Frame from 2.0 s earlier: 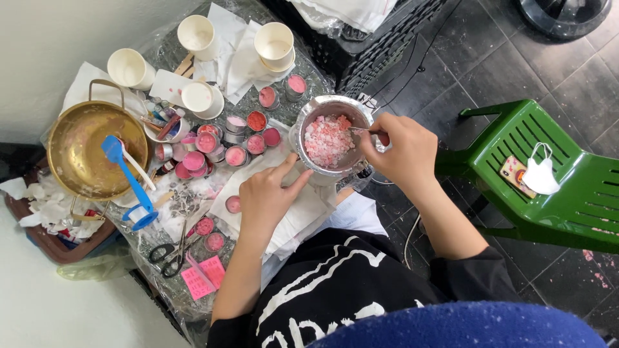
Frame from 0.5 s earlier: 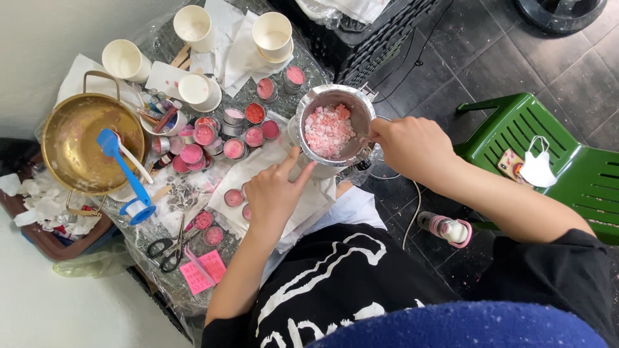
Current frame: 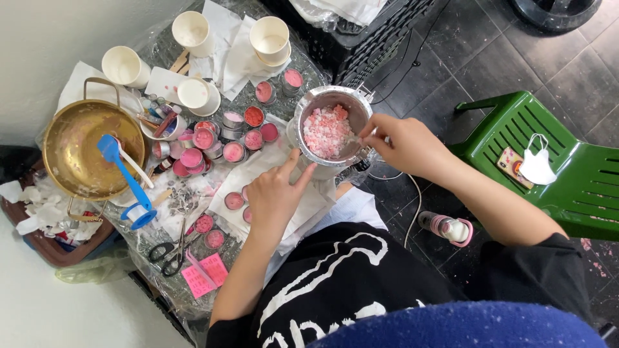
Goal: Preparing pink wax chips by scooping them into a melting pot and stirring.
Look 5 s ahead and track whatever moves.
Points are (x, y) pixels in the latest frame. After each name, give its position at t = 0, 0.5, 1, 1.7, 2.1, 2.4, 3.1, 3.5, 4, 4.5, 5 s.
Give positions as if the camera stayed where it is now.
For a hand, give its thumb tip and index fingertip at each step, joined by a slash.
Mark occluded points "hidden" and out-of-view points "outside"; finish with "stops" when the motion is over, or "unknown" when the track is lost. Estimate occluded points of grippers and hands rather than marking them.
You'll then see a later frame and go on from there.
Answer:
steel melting pot with pink wax chips: (335, 127) (335, 127) (335, 127) (332, 126) (335, 127) (336, 127) (342, 126) (348, 129) (342, 129) stops
small metal spoon: (360, 140) (357, 121) (370, 125) (362, 145) (362, 147) (369, 145) (350, 160) (360, 154) (361, 125) (362, 120) (361, 118)
left hand: (313, 167)/(296, 149) (313, 167)/(297, 150) (318, 168)/(299, 151) (334, 181)/(325, 183) (338, 183)/(328, 185) (338, 183)/(328, 186) (342, 183)/(336, 185) (345, 184)/(335, 188) (336, 184)/(324, 188) stops
right hand: (367, 143)/(363, 135) (351, 128)/(369, 121) (382, 131)/(374, 118) (375, 160)/(374, 154) (372, 161)/(375, 158) (380, 160)/(377, 150) (357, 174)/(358, 168) (368, 166)/(365, 150) (362, 133)/(370, 124) (361, 130)/(364, 119) (358, 130)/(360, 120)

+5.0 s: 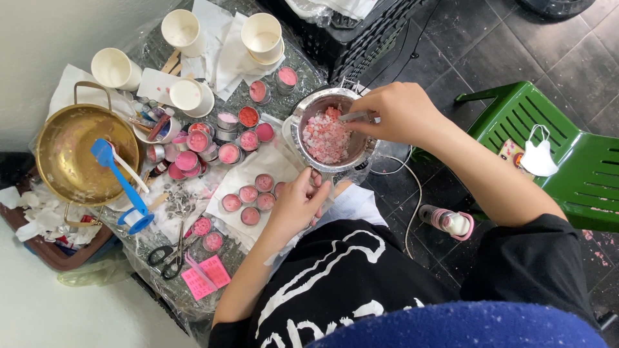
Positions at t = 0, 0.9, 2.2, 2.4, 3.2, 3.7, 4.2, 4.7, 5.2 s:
small metal spoon: (353, 117) (353, 123) (357, 110) (357, 108) (356, 110) (348, 114) (349, 107) (349, 92) (353, 91)
right hand: (351, 130)/(352, 119) (375, 125)/(375, 123) (366, 117)/(359, 108) (357, 118)/(370, 109) (353, 121)/(349, 110) (350, 132)/(342, 111) (354, 122)/(342, 104) (363, 94)/(353, 88) (368, 95)/(357, 94)

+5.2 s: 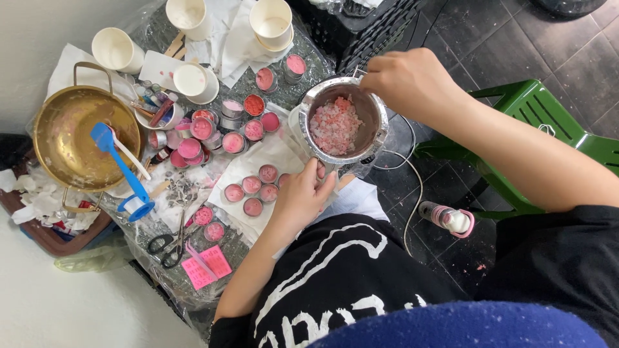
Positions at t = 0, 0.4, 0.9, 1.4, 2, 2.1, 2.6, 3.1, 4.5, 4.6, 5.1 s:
small metal spoon: (362, 84) (373, 95) (379, 108) (376, 94) (376, 114) (377, 111) (364, 99) (365, 99) (357, 129) (353, 127) (354, 110)
right hand: (377, 89)/(366, 87) (382, 94)/(382, 87) (391, 106)/(386, 100) (389, 95)/(387, 87) (389, 117)/(385, 109) (385, 114)/(384, 105) (364, 114)/(375, 100) (380, 97)/(376, 92) (364, 129)/(364, 119) (362, 126)/(370, 122) (361, 121)/(365, 109)

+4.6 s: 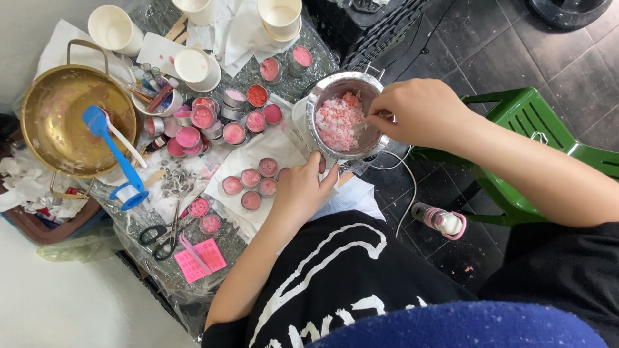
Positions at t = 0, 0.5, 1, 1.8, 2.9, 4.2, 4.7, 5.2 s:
small metal spoon: (362, 124) (363, 107) (372, 89) (388, 101) (388, 126) (381, 124) (372, 137) (364, 148)
left hand: (338, 168)/(320, 170) (339, 170)/(320, 172) (338, 169)/(319, 173) (332, 171)/(317, 160) (344, 172)/(340, 173) stops
right hand: (371, 123)/(379, 119) (370, 118)/(374, 106) (394, 86)/(382, 80) (403, 102)/(401, 95) (408, 134)/(407, 133) (407, 126)/(385, 120) (395, 146)/(400, 149) (389, 153)/(390, 154)

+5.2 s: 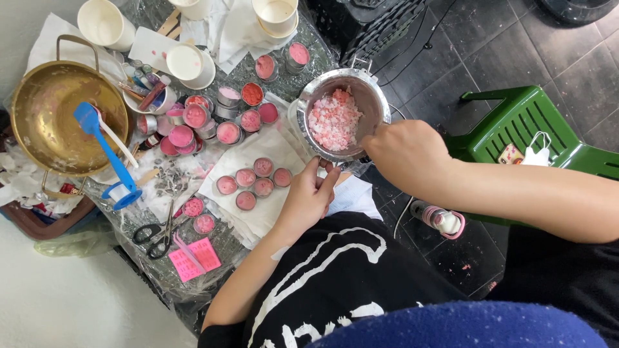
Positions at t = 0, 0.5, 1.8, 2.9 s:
small metal spoon: (360, 147) (349, 137) (362, 98) (365, 118)
left hand: (339, 170)/(335, 173) (340, 171)/(335, 173) (333, 176)/(324, 176) (335, 172)/(318, 173)
right hand: (386, 152)/(386, 153) (368, 141)/(361, 131) (374, 100)/(373, 91) (387, 126)/(384, 124)

